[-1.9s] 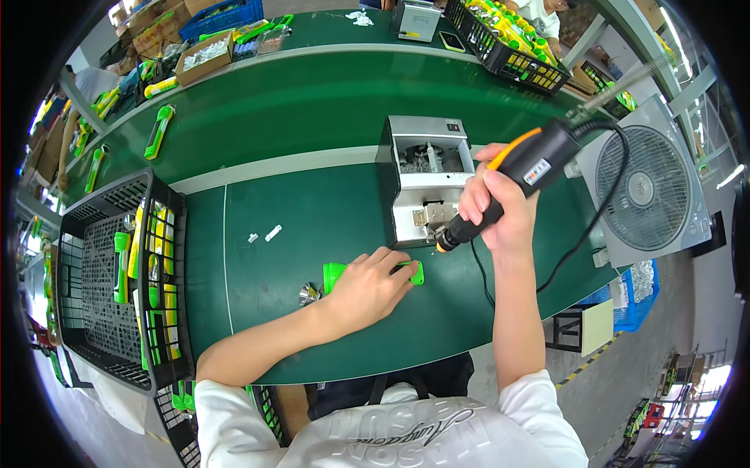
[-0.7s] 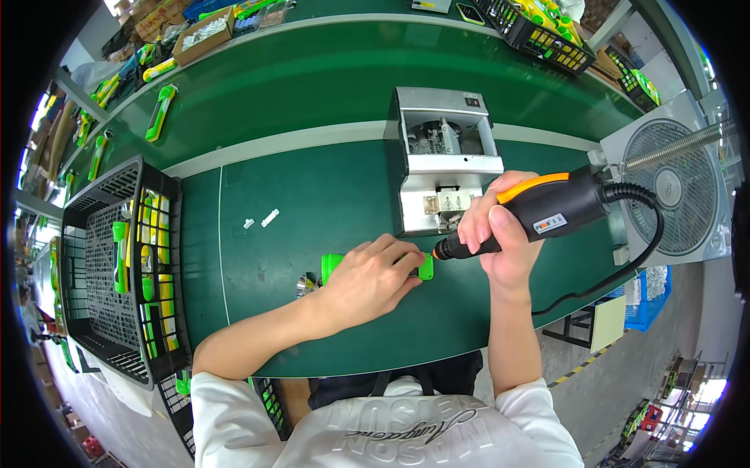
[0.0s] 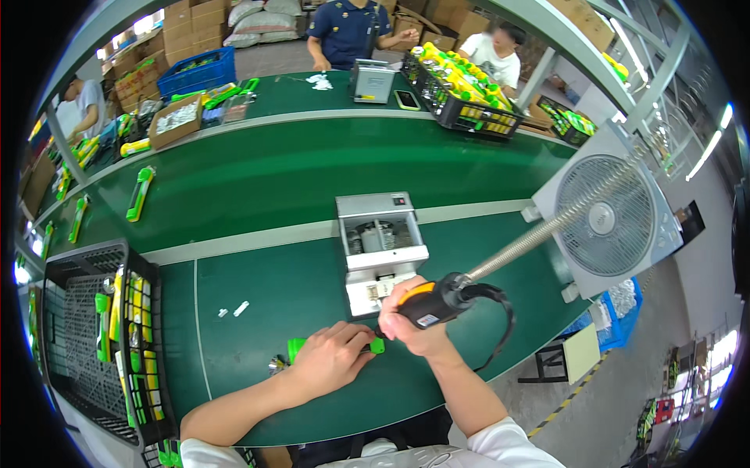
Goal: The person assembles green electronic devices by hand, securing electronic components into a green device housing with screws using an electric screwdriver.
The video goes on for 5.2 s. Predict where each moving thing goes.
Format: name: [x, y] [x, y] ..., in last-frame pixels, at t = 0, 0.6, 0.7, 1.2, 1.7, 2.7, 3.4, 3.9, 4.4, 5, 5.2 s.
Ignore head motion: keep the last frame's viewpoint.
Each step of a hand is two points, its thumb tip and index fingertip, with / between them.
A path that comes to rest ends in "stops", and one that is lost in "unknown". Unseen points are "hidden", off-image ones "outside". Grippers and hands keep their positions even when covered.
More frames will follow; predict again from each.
black and orange electric screwdriver: [427, 305] [489, 298] [483, 294] [458, 267] [454, 254] [439, 320] [435, 335] [484, 296] [470, 301] [439, 238] [467, 253]
green solar flashlight housing: [336, 347] [336, 345] [336, 345] [336, 344] [336, 346] [333, 347] [336, 346] [351, 345] [349, 347] [365, 345] [366, 343]
left hand: [373, 358]/[369, 342] [371, 355]/[370, 338] [370, 355]/[370, 338] [371, 354]/[369, 338] [371, 355]/[369, 340] [368, 358]/[368, 339] [370, 356]/[369, 339] [384, 356]/[385, 333] [332, 365]/[340, 342] [348, 361]/[355, 345] [348, 358]/[358, 340]
right hand: [385, 316]/[396, 298] [488, 294]/[489, 266] [479, 288]/[482, 262] [427, 258]/[431, 238] [432, 255]/[428, 238] [408, 328]/[412, 309] [395, 342]/[404, 327] [489, 288]/[485, 261] [439, 295]/[446, 270] [411, 239]/[409, 229] [442, 248]/[435, 231]

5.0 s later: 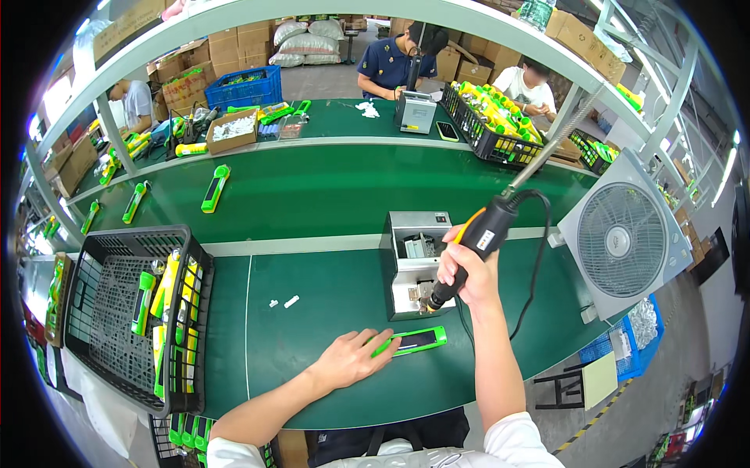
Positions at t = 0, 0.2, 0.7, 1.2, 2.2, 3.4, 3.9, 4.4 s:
black and orange electric screwdriver: [475, 248] [497, 260] [495, 269] [476, 256] [482, 300] [456, 318] [441, 334] [433, 325]
right hand: [452, 247]/[450, 240] [476, 255]/[472, 242] [472, 264]/[472, 248] [445, 256]/[449, 245] [466, 300]/[469, 283] [443, 318]/[446, 299] [403, 338]/[415, 321] [395, 337]/[405, 326]

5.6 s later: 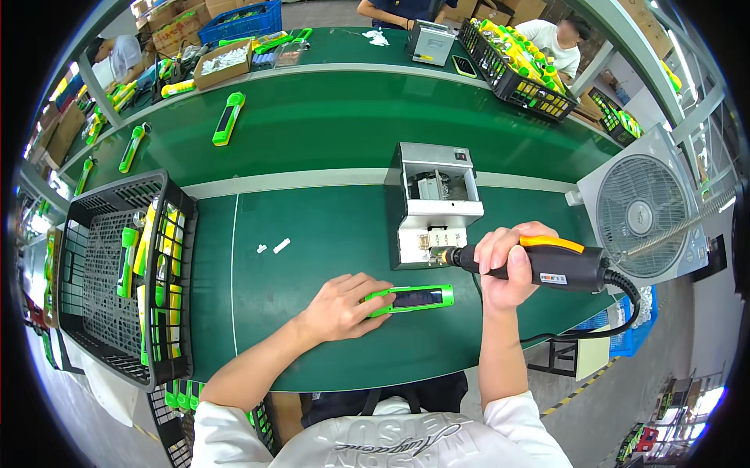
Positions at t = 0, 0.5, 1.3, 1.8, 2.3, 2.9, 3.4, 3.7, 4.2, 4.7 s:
black and orange electric screwdriver: [530, 262] [516, 239] [485, 237] [464, 245] [454, 250] [441, 255] [525, 321] [516, 305] [548, 313] [565, 308]
green solar flashlight housing: [402, 301] [405, 296] [412, 293] [411, 297] [408, 297] [400, 294] [338, 425] [192, 443] [200, 431] hidden
green solar flashlight housing: [229, 118] [229, 118] [229, 118] [229, 118] [229, 118] [229, 118] [229, 118] [229, 118] [229, 118] [250, 109]
left hand: [384, 312]/[388, 299] [386, 311]/[388, 298] [390, 309]/[383, 287] [390, 310]/[384, 288] [389, 312]/[382, 287] [393, 308]/[383, 282] [318, 448]/[302, 432] [200, 456]/[183, 457] [179, 435]/[168, 429] [250, 138]/[235, 112]
right hand: [514, 250]/[524, 228] [481, 224]/[494, 207] [456, 236]/[453, 212] [436, 245]/[437, 222] [411, 257]/[423, 243] [398, 269]/[408, 258] [572, 319]/[558, 296] [535, 297]/[529, 277] [551, 315]/[549, 291] [564, 316]/[563, 292]

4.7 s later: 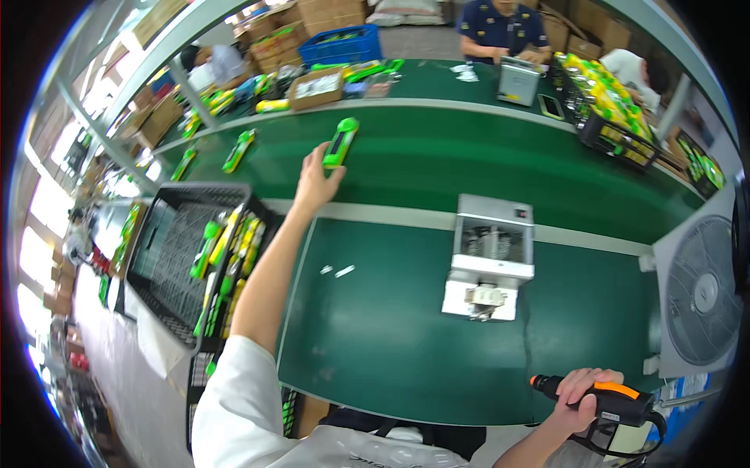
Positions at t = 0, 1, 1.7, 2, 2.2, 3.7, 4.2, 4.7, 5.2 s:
black and orange electric screwdriver: [594, 395] [579, 343] [550, 345] [551, 260] [548, 255] [547, 345] [541, 339] [528, 349] [560, 348]
green solar flashlight housing: [340, 143] [373, 342] [429, 345] [429, 346] [430, 343] stops
left hand: [340, 168]/[328, 142] [394, 357]/[410, 334] [456, 368]/[476, 346] [454, 369]/[467, 347] [455, 367]/[466, 346] stops
right hand: [589, 404]/[600, 377] [603, 340]/[604, 310] [533, 340]/[551, 311] [519, 254]/[525, 243] [519, 245]/[520, 231] [524, 352]/[538, 323] [517, 341]/[532, 315] [481, 343]/[499, 331] [563, 354]/[575, 318]

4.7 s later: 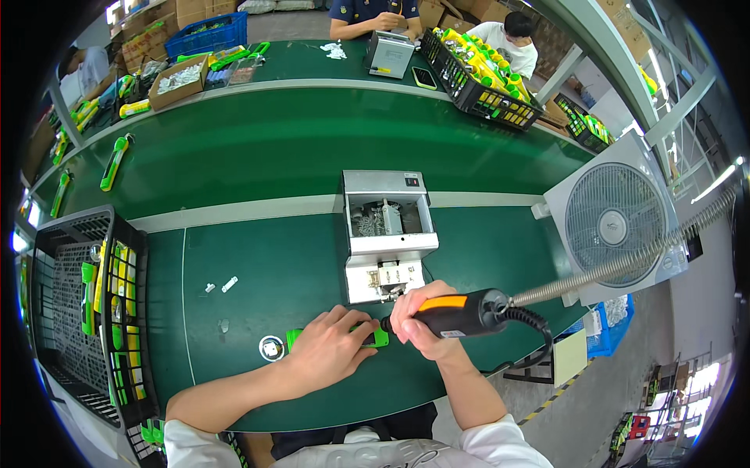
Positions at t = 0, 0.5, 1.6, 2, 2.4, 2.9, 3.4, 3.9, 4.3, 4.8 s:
black and orange electric screwdriver: [451, 316] [495, 307] [453, 224] [470, 309] [459, 309] [451, 325] [487, 340] [487, 301] [467, 271] [461, 262]
green solar flashlight housing: [337, 338] [339, 335] [339, 333] [339, 332] [337, 333] [338, 334] [341, 336] [349, 334] [349, 333] [370, 326]
left hand: [373, 352]/[370, 329] [374, 348]/[375, 327] [375, 344]/[377, 328] [375, 344]/[378, 327] [373, 345]/[376, 327] [373, 345]/[375, 327] [377, 348]/[380, 329] [345, 353]/[353, 326] [321, 346]/[327, 333] [348, 341]/[353, 329]
right hand: [398, 324]/[413, 306] [502, 312]/[499, 274] [414, 227]/[416, 212] [439, 316]/[440, 290] [429, 314]/[432, 293] [404, 335]/[415, 316] [468, 352]/[470, 318] [480, 297]/[483, 266] [428, 260]/[435, 239] [428, 261]/[421, 237]

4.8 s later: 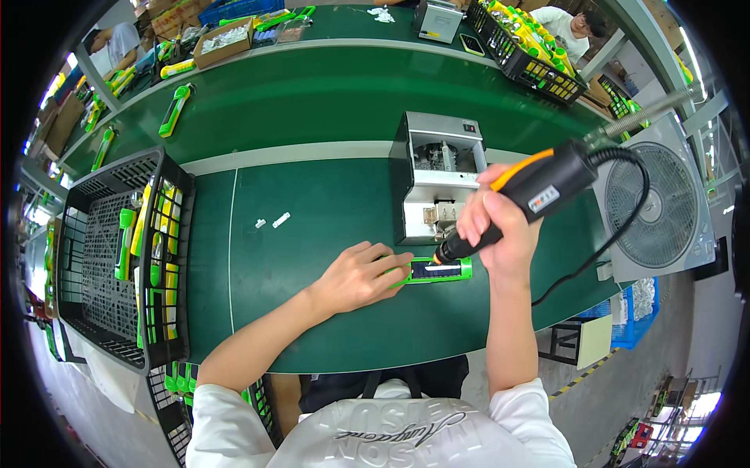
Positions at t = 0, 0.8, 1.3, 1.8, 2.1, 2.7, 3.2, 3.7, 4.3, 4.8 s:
black and orange electric screwdriver: [519, 199] [502, 245] [501, 250] [512, 266] [514, 271] [503, 267] [493, 278] [485, 281] [550, 246] [536, 246]
right hand: [491, 194]/[483, 174] [470, 246]/[468, 221] [470, 253]/[469, 226] [493, 273]/[489, 240] [490, 276]/[492, 243] [482, 275]/[480, 242] [445, 283]/[458, 260] [433, 282]/[447, 266] [558, 243]/[559, 210] [530, 240]/[537, 208]

